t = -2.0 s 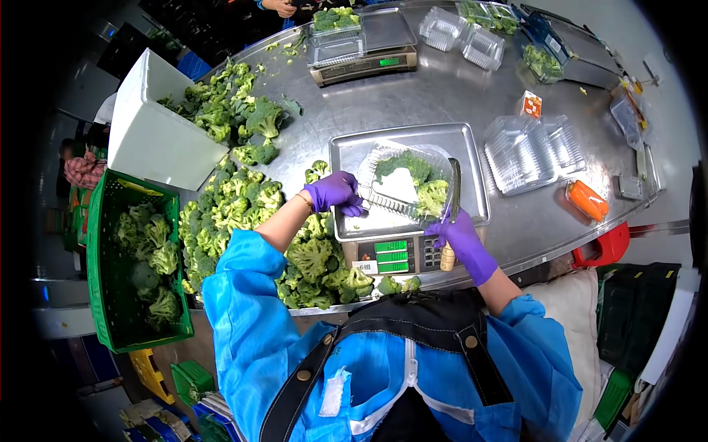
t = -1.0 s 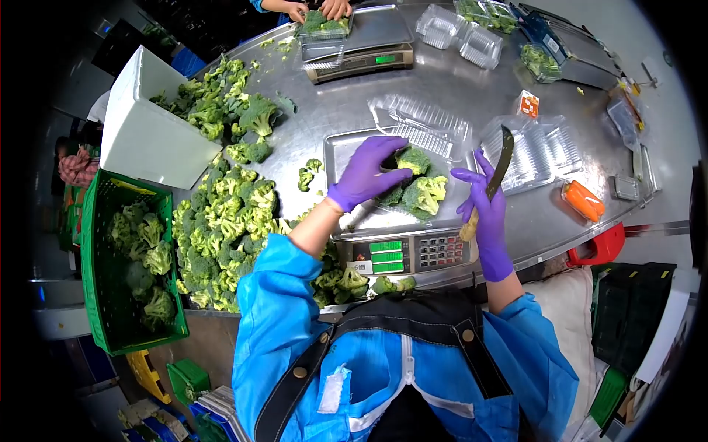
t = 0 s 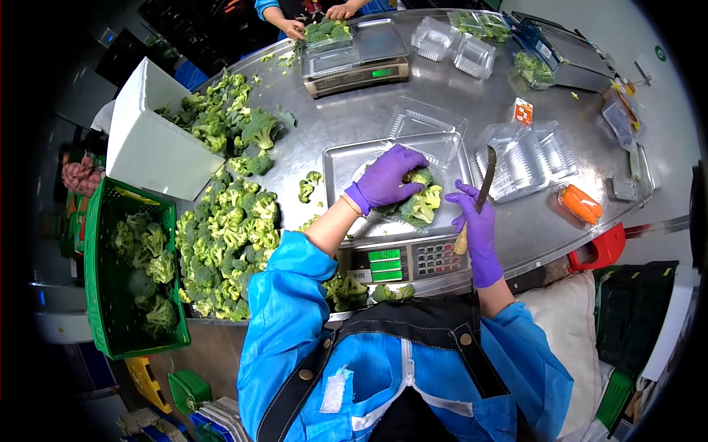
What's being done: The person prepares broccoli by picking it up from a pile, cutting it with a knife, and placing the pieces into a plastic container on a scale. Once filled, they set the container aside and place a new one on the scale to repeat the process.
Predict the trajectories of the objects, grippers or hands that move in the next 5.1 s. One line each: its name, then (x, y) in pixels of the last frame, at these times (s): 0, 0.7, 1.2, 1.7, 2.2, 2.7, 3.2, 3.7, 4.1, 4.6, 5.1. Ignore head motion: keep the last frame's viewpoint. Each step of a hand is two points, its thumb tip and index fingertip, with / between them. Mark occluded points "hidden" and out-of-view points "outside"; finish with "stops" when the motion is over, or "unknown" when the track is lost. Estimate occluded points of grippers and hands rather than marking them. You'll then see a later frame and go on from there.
curved knife with wooden handle: (480, 201) (453, 194) (463, 197) (450, 211) (475, 183) (451, 222) (447, 221) (446, 213) stops
clear plastic clamshell container: (407, 190) (407, 190) (407, 190) (407, 190) (395, 190) (396, 189) (396, 192) (396, 187) (396, 184) (398, 179) (398, 178)
left hand: (423, 187)/(426, 164) (418, 203)/(430, 161) (416, 207)/(421, 165) (420, 211)/(428, 171) (333, 170)/(353, 178) (348, 209)/(346, 204) (353, 217)/(349, 216) (352, 209)/(349, 209) (358, 212)/(354, 205) (357, 204)/(349, 199) (348, 194)/(356, 198)
right hand: (461, 194)/(460, 185) (433, 209)/(441, 185) (440, 204)/(450, 191) (429, 211)/(434, 208) (465, 170)/(457, 156) (429, 226)/(437, 219) (427, 229)/(433, 221) (426, 221)/(432, 214) stops

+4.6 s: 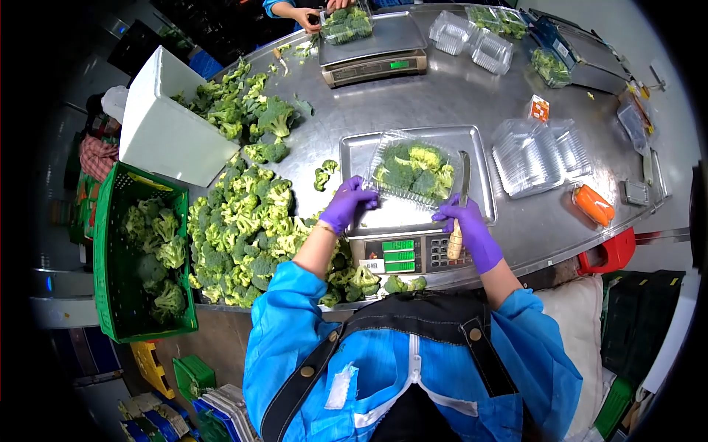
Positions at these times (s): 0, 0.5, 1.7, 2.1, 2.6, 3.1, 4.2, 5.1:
curved knife with wooden handle: (462, 204) (462, 204) (560, 92) (527, 164) (561, 167) (447, 231) (447, 258) (462, 269)
clear plastic clamshell container: (415, 170) (415, 169) (540, 66) (526, 77) stops
clear plastic clamshell container: hidden hidden hidden (535, 155) (535, 160) (413, 184) stops
left hand: (373, 192)/(365, 188) (365, 183)/(372, 187) (350, 196)/(369, 187) (338, 201)/(355, 191) (323, 237)/(337, 225) (347, 247)/(360, 237) (364, 281)/(359, 269) (365, 272)/(363, 264)
right hand: (442, 207)/(447, 203) (443, 208)/(448, 202) (561, 71)/(553, 74) (519, 166)/(524, 168) (549, 172)/(549, 180) (465, 226)/(452, 213) (424, 271)/(409, 265) (462, 262)/(475, 266)

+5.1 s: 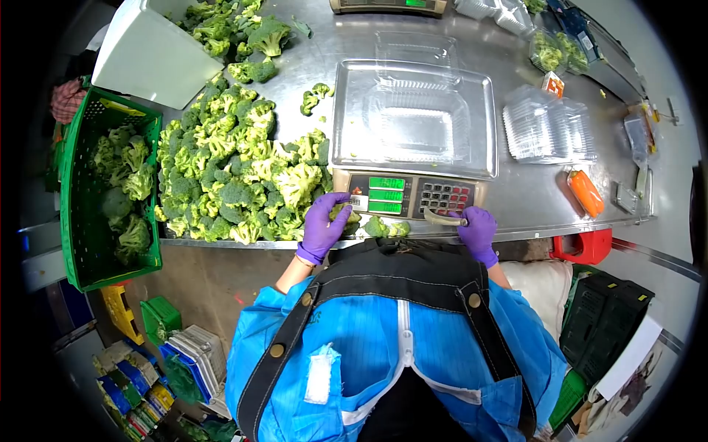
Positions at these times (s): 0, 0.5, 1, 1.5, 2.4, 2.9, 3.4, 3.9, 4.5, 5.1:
curved knife with wooden handle: (451, 221) (470, 216) (437, 200) (417, 195) (364, 196) (360, 205) (367, 204) (450, 129) (426, 153) (356, 186)
broccoli floret: hidden hidden (237, 192) (254, 179) (354, 166) (358, 180) (363, 178) (441, 122) (428, 124) (428, 124)
broccoli floret: hidden hidden hidden hidden hidden hidden hidden hidden (228, 212) (304, 171)
left hand: (348, 209)/(347, 198) (333, 199)/(330, 188) (248, 198)/(230, 183) (219, 183)/(233, 165) (334, 192)/(344, 163) (337, 209)/(350, 167) (338, 203)/(355, 166) (400, 148)/(393, 97) (233, 207)/(215, 209) (279, 183)/(282, 161)
right hand: (452, 214)/(466, 220) (449, 207)/(459, 211) (415, 192)/(418, 192) (387, 196)/(383, 174) (365, 207)/(367, 188) (360, 217)/(373, 199) (368, 222)/(380, 200) (434, 128)/(444, 105) (408, 149)/(404, 134) (347, 200)/(340, 156)

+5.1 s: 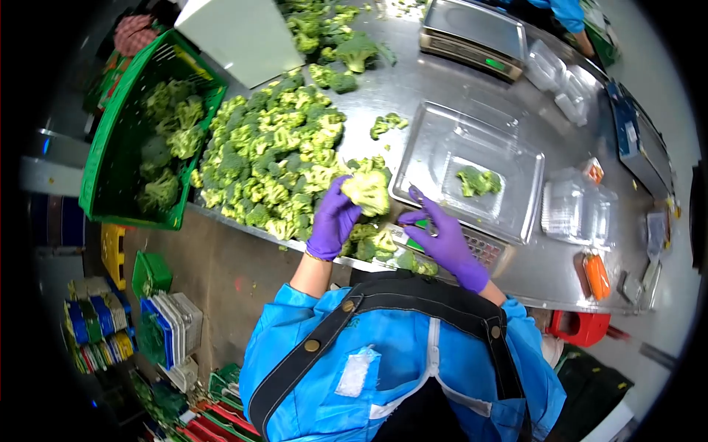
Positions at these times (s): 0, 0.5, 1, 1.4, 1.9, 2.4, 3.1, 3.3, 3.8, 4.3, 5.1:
curved knife with wooden handle: (418, 221) (397, 220) (388, 231) (374, 227) (411, 201) (496, 179) (527, 192) (527, 191) (521, 216) (529, 222) (522, 220)
broccoli floret: (367, 191) (389, 203) (387, 214) (380, 226) (373, 232) (475, 187) (470, 183) (460, 183) stops
small cut broccoli piece: hidden hidden hidden hidden (411, 201) (492, 190) (488, 206) stops
broccoli floret: hidden hidden hidden hidden hidden hidden hidden hidden hidden (290, 129) (448, 177)
left hand: (345, 195)/(352, 176) (377, 220)/(383, 188) (377, 235)/(383, 195) (382, 243)/(381, 206) (373, 228)/(389, 210) (461, 200)/(471, 168) (469, 195)/(469, 166) (465, 192)/(469, 159) (316, 145)/(308, 127) (296, 133)/(293, 128) (438, 165)/(442, 164)
right hand: (407, 231)/(412, 190) (404, 237)/(424, 188) (393, 244)/(420, 190) (387, 245)/(412, 195) (414, 221)/(417, 197) (495, 196)/(500, 184) (519, 201)/(522, 187) (518, 200)/(520, 186) (505, 212)/(500, 195) (520, 212)/(513, 198) (507, 214)/(499, 199)

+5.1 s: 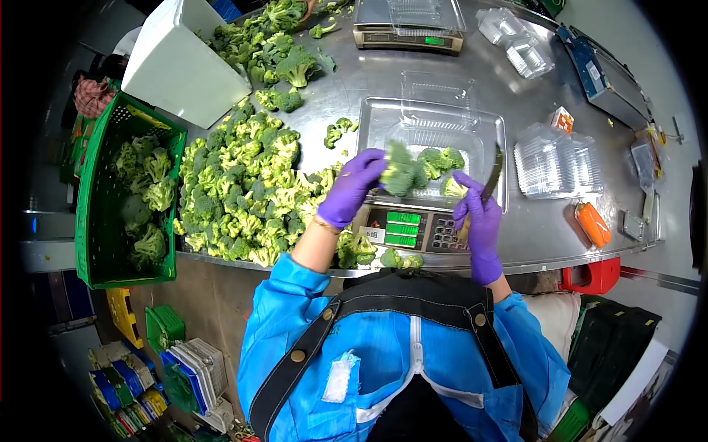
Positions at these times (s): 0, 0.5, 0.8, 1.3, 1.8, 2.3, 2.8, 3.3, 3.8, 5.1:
curved knife with wooden handle: (487, 192) (515, 198) (500, 191) (499, 194) (476, 195) (497, 196) (479, 193) (476, 193) (401, 213) (448, 240)
broccoli floret: (399, 169) (456, 167) stops
broccoli floret: hidden hidden (282, 142) (285, 141) (370, 169) (420, 139) stops
broccoli floret: hidden hidden hidden hidden hidden hidden (223, 189) (201, 190) (358, 210) (371, 205)
left hand: (384, 161)/(390, 157) (417, 144)/(409, 128) (292, 155)/(287, 149) (267, 143)/(277, 133) (350, 165)/(366, 157) (390, 169)/(383, 143) (237, 187)/(229, 188) (190, 204)/(188, 189) (337, 215)/(360, 195) (372, 223)/(368, 186)
right hand: (468, 190)/(458, 177) (505, 185)/(492, 173) (484, 181)/(476, 171) (483, 185)/(474, 174) (459, 190)/(447, 179) (477, 188)/(466, 177) (461, 186)/(450, 176) (456, 188)/(446, 179) (397, 232)/(391, 206) (436, 244)/(429, 219)

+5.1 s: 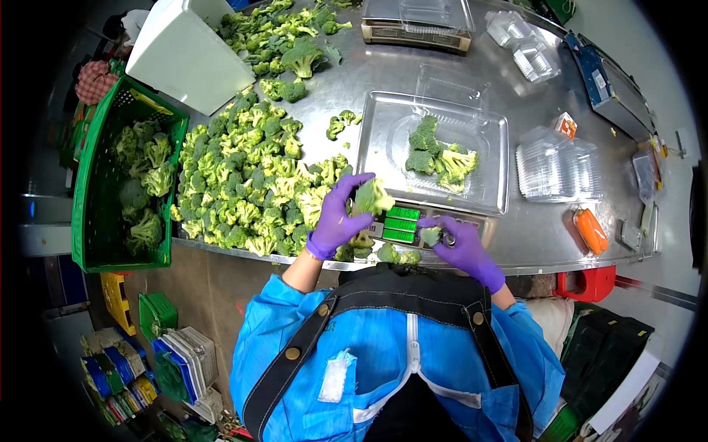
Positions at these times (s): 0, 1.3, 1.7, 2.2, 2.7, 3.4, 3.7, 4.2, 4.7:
curved knife with wooden handle: (447, 236) (452, 206) (455, 204) (510, 210) (505, 208) (483, 210) (465, 210) (477, 205) (491, 199)
broccoli floret: (372, 198) (439, 174) stops
broccoli floret: hidden (246, 176) (244, 159) (444, 132) (466, 144) stops
broccoli floret: hidden hidden hidden hidden hidden (276, 170) (332, 172) (449, 197) (463, 187)
left hand: (372, 215)/(370, 177) (260, 185)/(255, 174) (236, 164)/(238, 158) (440, 136)/(439, 113) (318, 152)/(312, 138) (267, 175)/(269, 165) (315, 175)/(331, 161) (432, 199)/(441, 195) (424, 200)/(418, 160)
right hand: (435, 239)/(430, 214) (430, 215)/(424, 201) (433, 214)/(426, 202) (493, 198)/(487, 185) (483, 199)/(478, 186) (462, 201)/(457, 190) (442, 212)/(437, 196) (444, 213)/(471, 177) (459, 203)/(474, 172)

